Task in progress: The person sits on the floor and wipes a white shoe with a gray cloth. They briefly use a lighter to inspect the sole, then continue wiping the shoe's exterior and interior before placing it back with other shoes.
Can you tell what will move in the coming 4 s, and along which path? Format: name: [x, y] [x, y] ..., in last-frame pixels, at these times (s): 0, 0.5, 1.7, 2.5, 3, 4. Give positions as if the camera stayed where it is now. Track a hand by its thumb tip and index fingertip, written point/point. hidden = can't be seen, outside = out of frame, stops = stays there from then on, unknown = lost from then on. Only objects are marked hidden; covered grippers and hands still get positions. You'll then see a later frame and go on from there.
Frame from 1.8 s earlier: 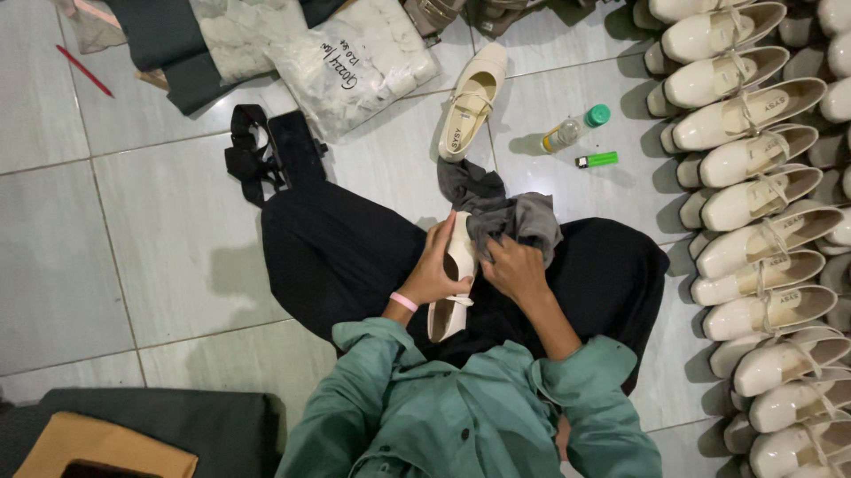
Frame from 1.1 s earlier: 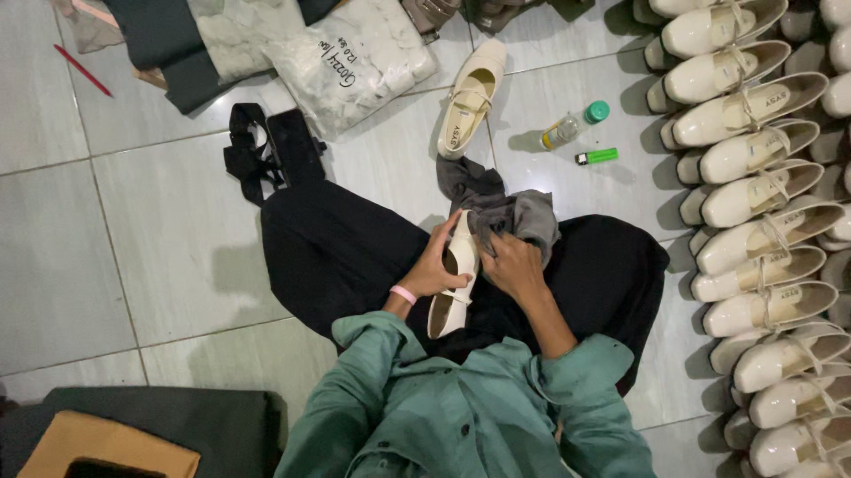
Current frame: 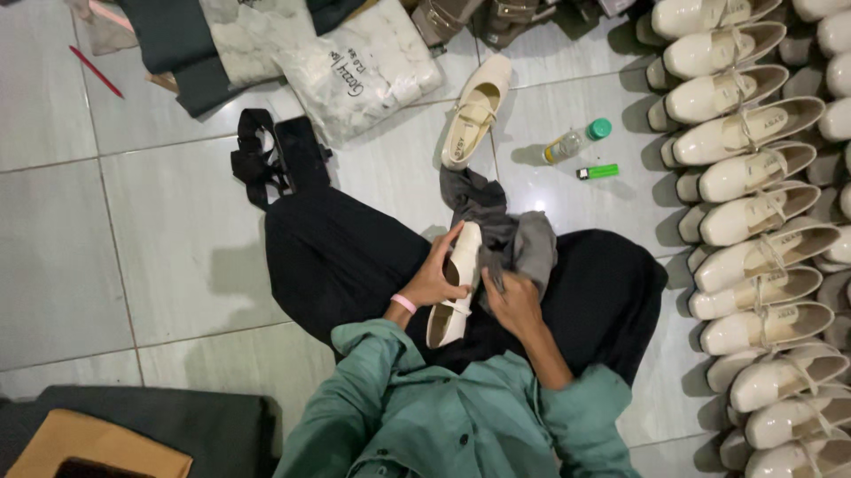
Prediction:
cream strap shoe: [456, 284] [451, 280] [452, 281] [452, 280] [455, 269] [469, 361]
gray cloth: [508, 232] [503, 226] [504, 230] [504, 223] [508, 224] [515, 265]
left hand: [466, 287]/[460, 219] [466, 290]/[461, 221] [466, 288]/[460, 220] [468, 286]/[460, 219] [467, 291]/[457, 208] [491, 387]/[479, 260]
right hand: [483, 262]/[489, 270] [484, 263]/[494, 279] [479, 263]/[489, 264] [484, 268]/[488, 253] [534, 248]/[530, 264] [524, 334]/[539, 338]

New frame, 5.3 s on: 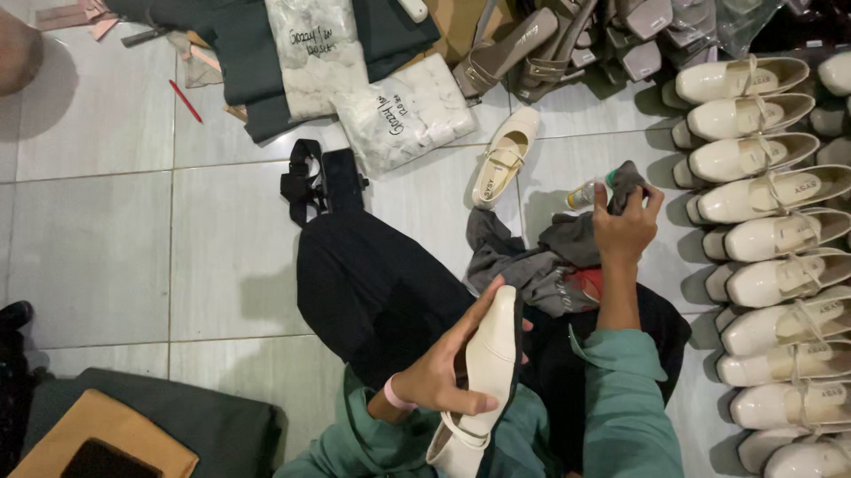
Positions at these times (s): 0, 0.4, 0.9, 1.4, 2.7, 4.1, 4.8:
cream strap shoe: [481, 381] [482, 379] [480, 362] [476, 358] [475, 346] [475, 352] [481, 354]
gray cloth: [545, 250] [543, 246] [548, 244] [557, 245] [522, 291] [522, 297] [522, 298]
small clear bottle with green cap: [594, 191] [594, 189] [627, 198] [619, 197] [584, 191] stops
left hand: [488, 399]/[501, 278] [490, 402]/[504, 280] [496, 393]/[486, 277] [496, 385]/[479, 271] [501, 370]/[473, 274] [500, 387]/[473, 280] [492, 392]/[477, 294]
right hand: [597, 185]/[627, 183] [590, 181]/[615, 190] [671, 206]/[653, 200] [659, 197]/[683, 216] [497, 356]/[526, 350] [502, 371]/[521, 374] [500, 383]/[518, 382]

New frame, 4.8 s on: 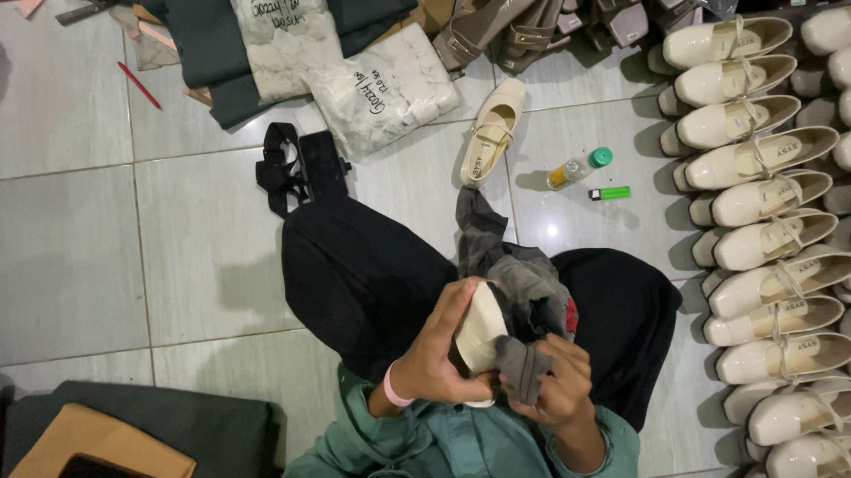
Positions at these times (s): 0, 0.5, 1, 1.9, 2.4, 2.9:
cream strap shoe: [479, 343] [490, 352] [482, 343] [484, 349] [489, 347] [499, 341]
gray cloth: [516, 281] [521, 266] [509, 261] [519, 263] [522, 262] [526, 266]
left hand: [491, 378]/[472, 282] [492, 360]/[462, 263] [441, 290]/[492, 281] [436, 291]/[501, 289] [442, 301]/[494, 284] [469, 342]/[500, 279]
right hand: [498, 369]/[516, 367] [535, 308]/[534, 301] [513, 324]/[538, 330] [512, 334]/[528, 328] [508, 332]/[538, 334] [542, 304]/[553, 297]

